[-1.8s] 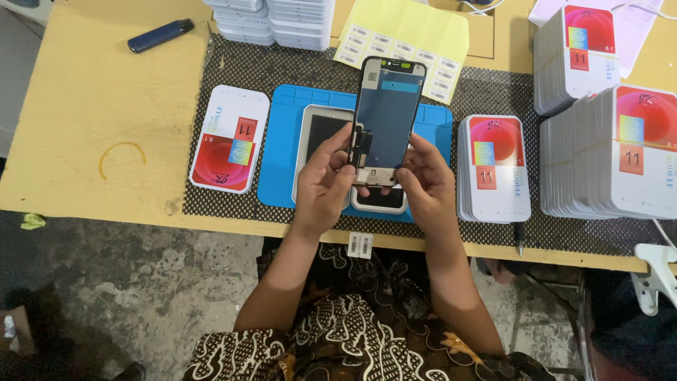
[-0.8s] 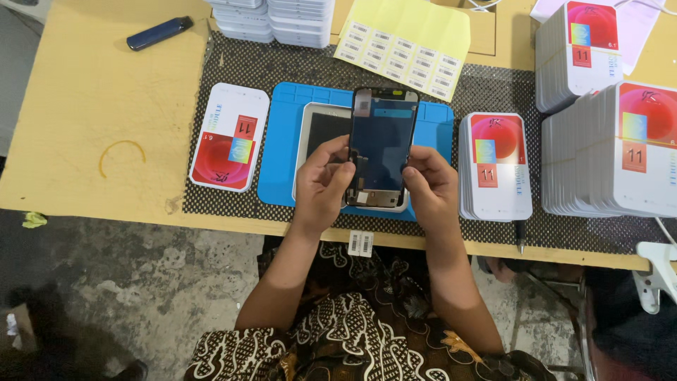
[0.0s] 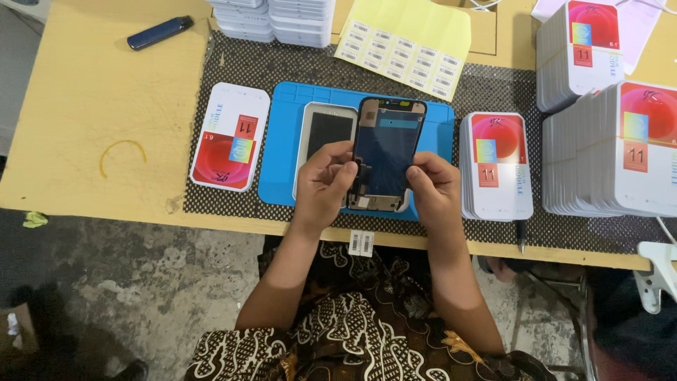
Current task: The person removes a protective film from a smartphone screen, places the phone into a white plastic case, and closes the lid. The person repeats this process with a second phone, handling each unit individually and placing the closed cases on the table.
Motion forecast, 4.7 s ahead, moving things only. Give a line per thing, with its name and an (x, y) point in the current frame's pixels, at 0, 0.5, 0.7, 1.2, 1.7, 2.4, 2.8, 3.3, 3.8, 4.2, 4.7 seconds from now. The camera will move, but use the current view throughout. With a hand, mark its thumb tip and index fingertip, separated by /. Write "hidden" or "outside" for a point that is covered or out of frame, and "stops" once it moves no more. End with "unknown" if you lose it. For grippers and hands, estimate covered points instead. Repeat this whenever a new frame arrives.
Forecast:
smartphone screen assembly: (386, 153) (379, 172) (381, 172) (381, 173) (381, 184) (374, 192) (404, 163) (410, 155) (415, 157) (417, 165) (414, 172)
left hand: (350, 165)/(357, 148) (349, 167)/(360, 166) (350, 167)/(359, 165) (350, 168)/(355, 142) (357, 174)/(361, 146) (346, 175)/(357, 134) (351, 192)/(360, 145) (371, 190)/(391, 194) (377, 195)/(392, 192) (379, 217)/(385, 191) (363, 219)/(370, 188)
right hand: (417, 169)/(406, 169) (415, 175)/(402, 179) (414, 178)/(401, 182) (406, 179)/(431, 123) (406, 191)/(418, 139) (398, 195)/(409, 127) (430, 176)/(445, 114) (436, 172)/(462, 118) (440, 176)/(472, 122) (439, 184)/(466, 117) (439, 187)/(464, 119)

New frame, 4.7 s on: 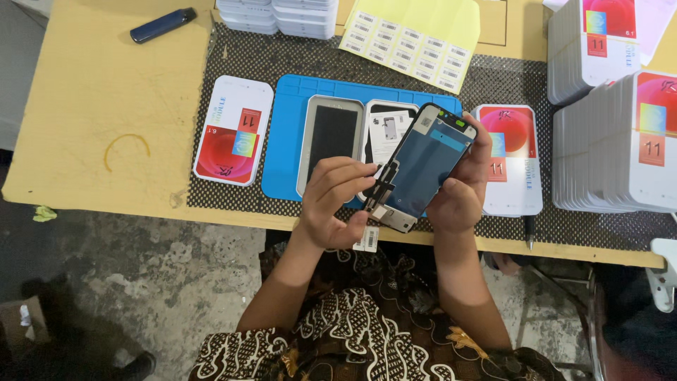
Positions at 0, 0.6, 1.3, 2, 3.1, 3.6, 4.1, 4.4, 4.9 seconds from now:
smartphone screen assembly: (421, 167) (430, 164) (429, 161) (423, 155) (399, 143) (385, 136) (381, 139) (371, 129) (385, 144)
left hand: (369, 215)/(377, 183) (379, 208)/(393, 191) (382, 199)/(396, 179) (381, 192)/(399, 196) (349, 172)/(350, 152) (335, 162)/(336, 143) (328, 159)/(330, 140) (324, 159)/(321, 138) (337, 171)/(336, 151)
right hand: (447, 183)/(473, 113) (451, 184)/(482, 115) (449, 182)/(483, 112) (450, 174)/(479, 113) (462, 141)/(466, 134) (441, 158)/(437, 155) (443, 172)/(442, 170) (457, 154)/(453, 150) (449, 147)/(455, 137)

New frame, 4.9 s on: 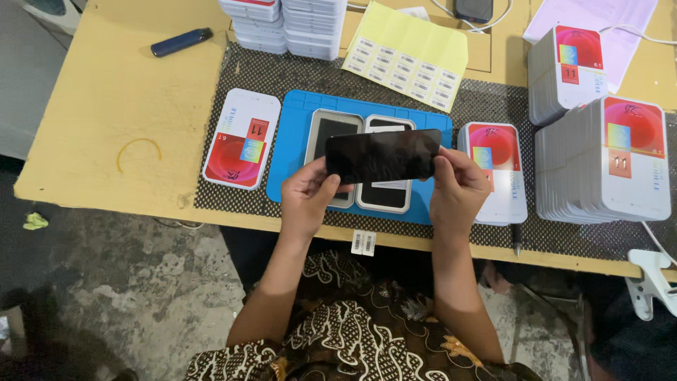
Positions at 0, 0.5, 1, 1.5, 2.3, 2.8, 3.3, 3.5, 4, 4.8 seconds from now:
right hand: (441, 160)/(446, 151) (429, 162)/(431, 159) (435, 188)/(433, 188) (436, 187)/(436, 191) (439, 199)/(437, 200) (434, 204)/(433, 202) (435, 201)/(435, 200) (439, 194)/(438, 193) (444, 184)/(442, 184) (453, 175)/(449, 178)

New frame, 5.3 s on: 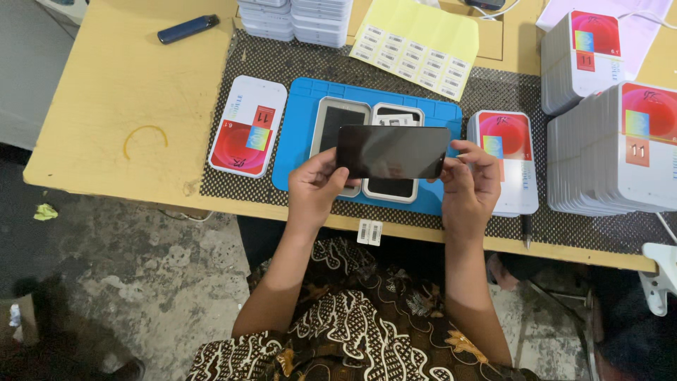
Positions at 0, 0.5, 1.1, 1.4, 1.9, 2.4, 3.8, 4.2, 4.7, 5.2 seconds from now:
smartphone screen assembly: (392, 152) (387, 155) (381, 163) (363, 171) (376, 168) (383, 174) (377, 157) (401, 134) stops
left hand: (347, 171)/(346, 150) (344, 174)/(342, 154) (335, 173)/(338, 145) (306, 152)/(322, 144) (329, 144)/(336, 148) (334, 152)/(334, 158) (336, 156)/(341, 154) (365, 180)/(357, 167) (364, 182)/(352, 177) (378, 186)/(356, 167)
right hand: (463, 163)/(464, 161) (459, 168)/(462, 161) (446, 167)/(447, 165) (417, 181)/(419, 181) (438, 171)/(434, 174) (447, 162)/(445, 165) (477, 169)/(474, 173) (361, 228)/(360, 172) (469, 142)/(473, 108) (396, 180)/(412, 141)

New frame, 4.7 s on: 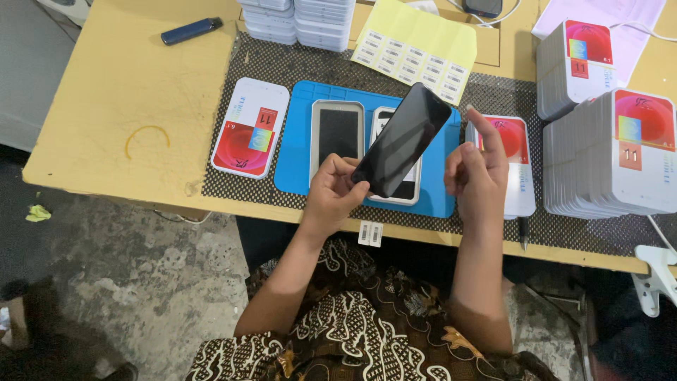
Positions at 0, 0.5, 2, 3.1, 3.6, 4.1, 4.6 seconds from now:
smartphone screen assembly: (401, 140) (401, 141) (405, 157) (398, 174) (399, 183) (404, 185) (398, 179)
left hand: (366, 183)/(354, 178) (380, 187)/(358, 168) (392, 154)/(397, 137) (378, 187)/(394, 167) (381, 195)/(396, 176) (394, 203)/(415, 182) (383, 193)/(398, 173)
right hand: (470, 145)/(473, 111) (398, 182)/(414, 143) (422, 182)/(419, 157) (446, 173)/(441, 155) (452, 169)/(444, 160) (446, 171)/(446, 164) (414, 179)/(422, 183)

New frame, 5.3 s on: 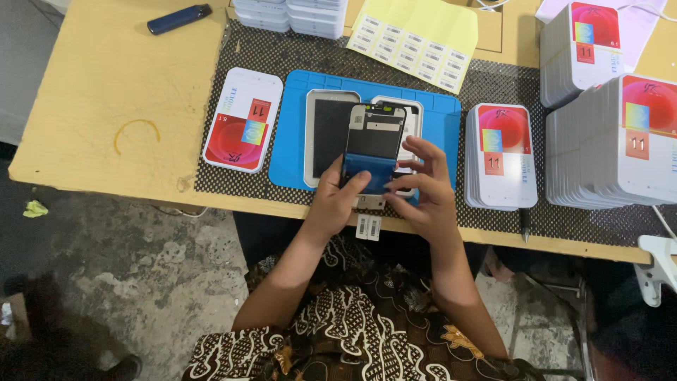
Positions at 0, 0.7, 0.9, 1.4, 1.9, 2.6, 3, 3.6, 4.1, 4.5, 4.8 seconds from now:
smartphone screen assembly: (372, 156) (369, 155) (373, 155) (383, 156) (376, 157) (375, 173) (384, 171) stops
white barcode sticker: (374, 228) (376, 224) (429, 225) (386, 158) (376, 156) (381, 166) (390, 164) stops
pen with black grip: (526, 224) (526, 224) (526, 224) hidden hidden hidden (533, 217) (573, 261) (472, 192) stops
left hand: (366, 175)/(372, 149) (365, 170)/(378, 154) (369, 173)/(382, 156) (373, 177)/(385, 163) (369, 174)/(383, 164) (374, 190)/(387, 167) (381, 185)/(396, 171) (379, 184)/(397, 168) (378, 180)/(391, 163) (380, 177)/(393, 156) (383, 177)/(395, 159)
right hand: (382, 193)/(389, 188) (392, 253)/(378, 233) (450, 243)/(432, 237) (380, 160)/(394, 149) (385, 155)/(426, 134) (490, 231)/(497, 232) (516, 225)/(535, 215) (496, 257)/(514, 251) (405, 173)/(418, 172) stops

